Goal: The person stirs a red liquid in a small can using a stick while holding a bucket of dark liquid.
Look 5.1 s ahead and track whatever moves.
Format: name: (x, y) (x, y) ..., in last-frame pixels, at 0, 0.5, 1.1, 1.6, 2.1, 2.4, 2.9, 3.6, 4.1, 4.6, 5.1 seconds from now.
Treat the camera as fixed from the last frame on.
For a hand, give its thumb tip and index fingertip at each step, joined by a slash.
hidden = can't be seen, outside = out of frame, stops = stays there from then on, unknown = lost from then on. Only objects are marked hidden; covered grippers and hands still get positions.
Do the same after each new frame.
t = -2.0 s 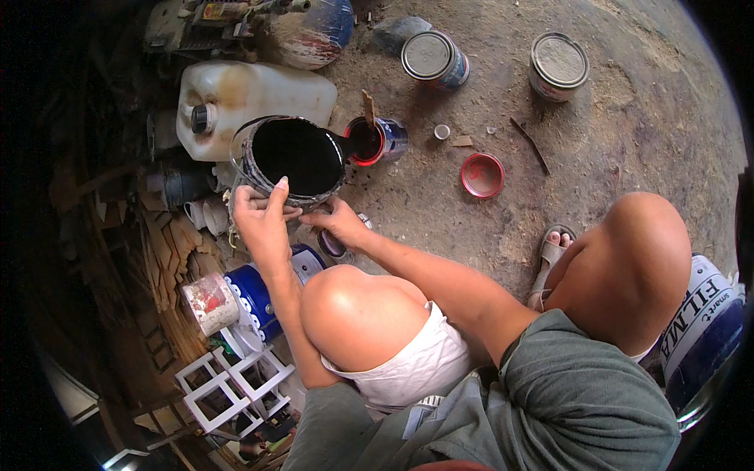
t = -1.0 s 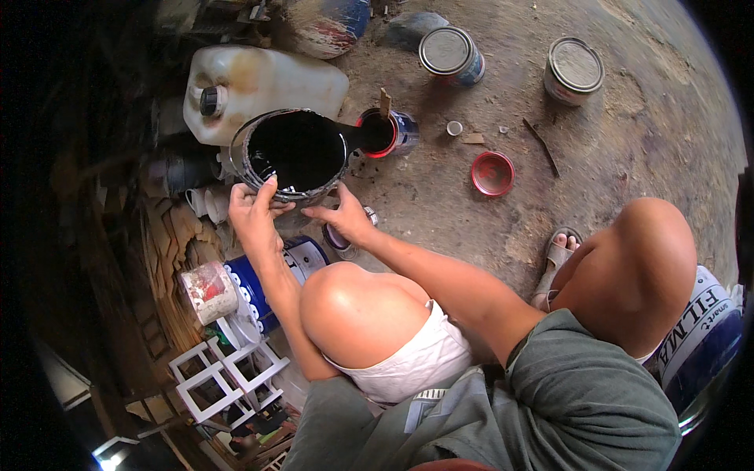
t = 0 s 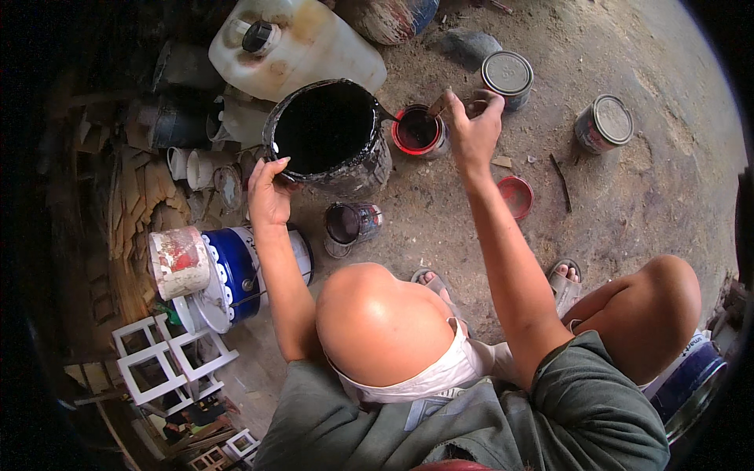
black paint-stained bucket: (329, 138) (337, 136) (338, 131) (300, 160) (276, 166) (288, 168) stops
flat wooden stirring stick: (434, 111) (430, 88) (397, 107) (410, 118) (407, 117) (427, 111) (421, 117) (411, 112) (412, 115) (427, 112) (416, 106)
left hand: (281, 159)/(281, 152) (293, 152)/(290, 150) (293, 147)/(291, 148) (260, 195)/(261, 195) (260, 197)/(262, 197) (277, 196)/(279, 195) (278, 200)/(286, 205) (474, 373)/(482, 357) (489, 369)/(494, 346) (476, 364)/(501, 344) (475, 369)/(506, 343)
right hand: (450, 97)/(476, 96) (424, 82)/(430, 77) (402, 92)/(409, 88) (406, 117)/(415, 112) (406, 109)/(415, 103) (422, 110)/(435, 100) (414, 108)/(424, 99) (407, 105)/(418, 96) (406, 105)/(420, 94) (415, 103)/(429, 93) (415, 103)/(428, 90)

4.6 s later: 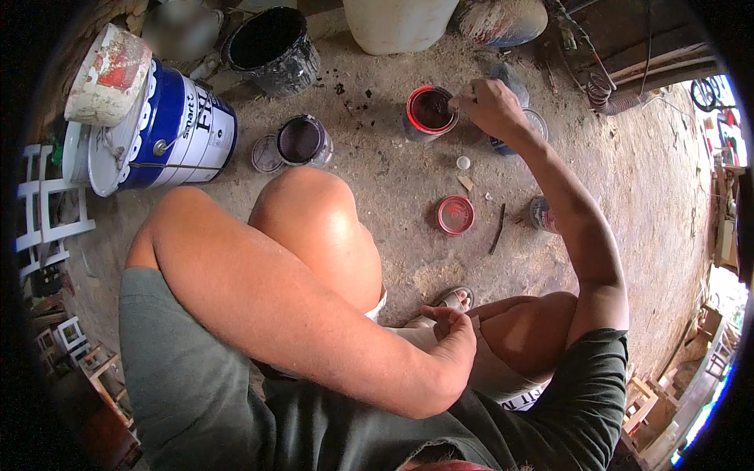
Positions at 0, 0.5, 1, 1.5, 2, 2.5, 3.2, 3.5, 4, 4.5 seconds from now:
flat wooden stirring stick: (454, 105) (449, 93) (452, 97) (448, 100) (444, 95) (450, 102) (445, 93) (447, 102) (442, 89) (452, 102)
left hand: (394, 347)/(418, 336) (393, 352)/(423, 337) (408, 359)/(421, 340) (392, 353)/(418, 341) (411, 353)/(418, 337) (414, 351)/(416, 335) (412, 350)/(419, 333) (416, 348)/(420, 333) (417, 348)/(422, 331) (403, 351)/(431, 328)

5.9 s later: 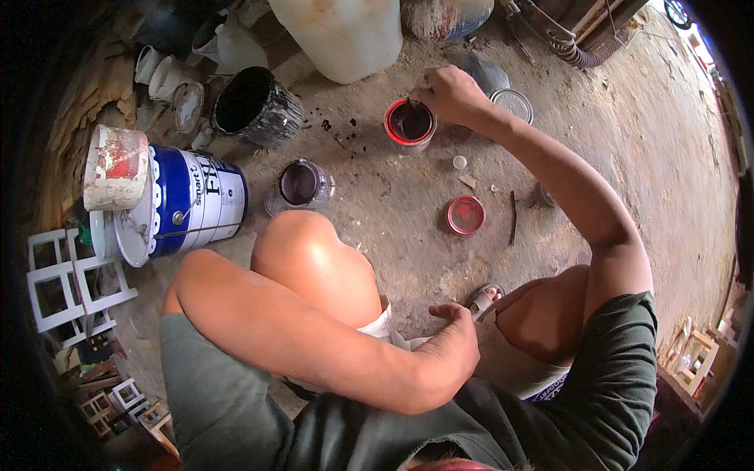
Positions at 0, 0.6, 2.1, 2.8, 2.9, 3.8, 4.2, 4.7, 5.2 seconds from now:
left hand: (439, 356)/(441, 339) (442, 355)/(444, 336) (441, 354)/(442, 334) (438, 355)/(441, 336) (438, 355)/(441, 336) (441, 353)/(443, 334) (440, 351)/(443, 332) (440, 352)/(444, 333) (455, 352)/(453, 333)

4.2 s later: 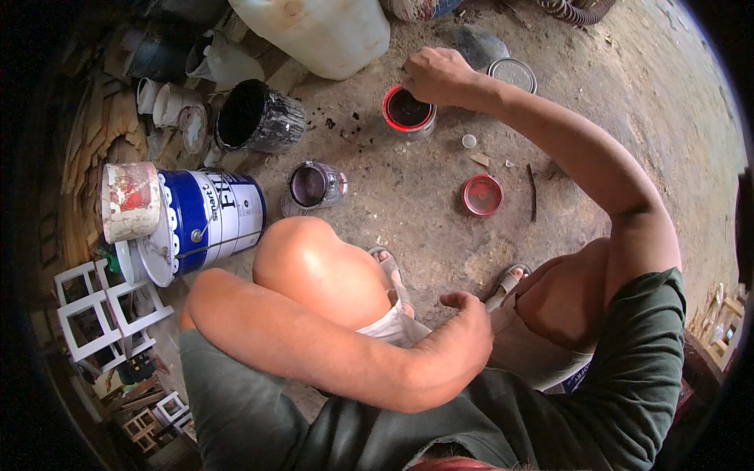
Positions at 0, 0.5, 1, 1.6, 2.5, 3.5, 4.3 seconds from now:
flat wooden stirring stick: (409, 87) (399, 91) (408, 86) (398, 95) (397, 96) (418, 55) (412, 103)
left hand: (457, 342)/(460, 322) (457, 343)/(461, 323) (472, 342)/(470, 322) (469, 348)/(466, 327) (475, 311)/(499, 317) (473, 306)/(510, 307) (450, 340)/(461, 318)
right hand: (404, 79)/(413, 74) (400, 82)/(410, 76) (403, 79)/(414, 70) (399, 85)/(411, 75) (399, 83)/(408, 74) (451, 4)/(454, 12) (411, 100)/(421, 96)

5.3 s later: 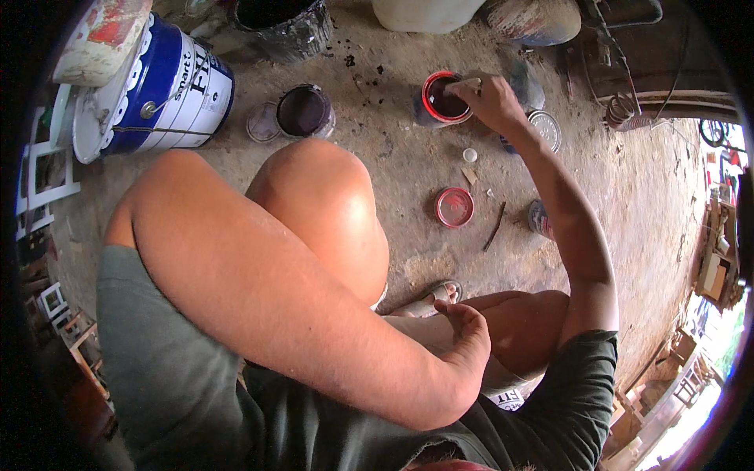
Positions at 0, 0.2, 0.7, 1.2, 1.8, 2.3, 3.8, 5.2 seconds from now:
flat wooden stirring stick: (452, 91) (468, 105) (455, 86) (464, 100) (458, 100) (457, 100) (457, 88) (470, 78)
left hand: (394, 348)/(428, 335) (395, 350)/(430, 337) (391, 353)/(426, 342) (388, 352)/(422, 341) (405, 373)/(438, 365) (394, 361)/(444, 370) (435, 375)/(469, 387) (434, 375)/(471, 386)

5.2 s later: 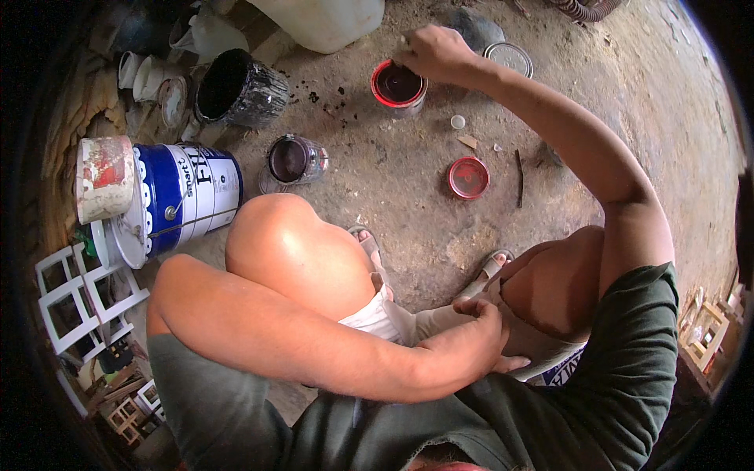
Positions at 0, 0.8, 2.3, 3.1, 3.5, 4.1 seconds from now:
flat wooden stirring stick: (401, 58) (412, 69) (395, 64) (391, 82) stops
left hand: (475, 354)/(524, 356) (476, 356)/(521, 354) (476, 337)/(479, 321) (473, 335)/(475, 319) (469, 341)/(475, 323) (468, 339)/(474, 319)
right hand: (408, 66)/(413, 64) (404, 60)/(419, 59) (395, 49)/(406, 42) (397, 81)/(394, 71) (405, 79)/(407, 72) (402, 68)/(402, 64)

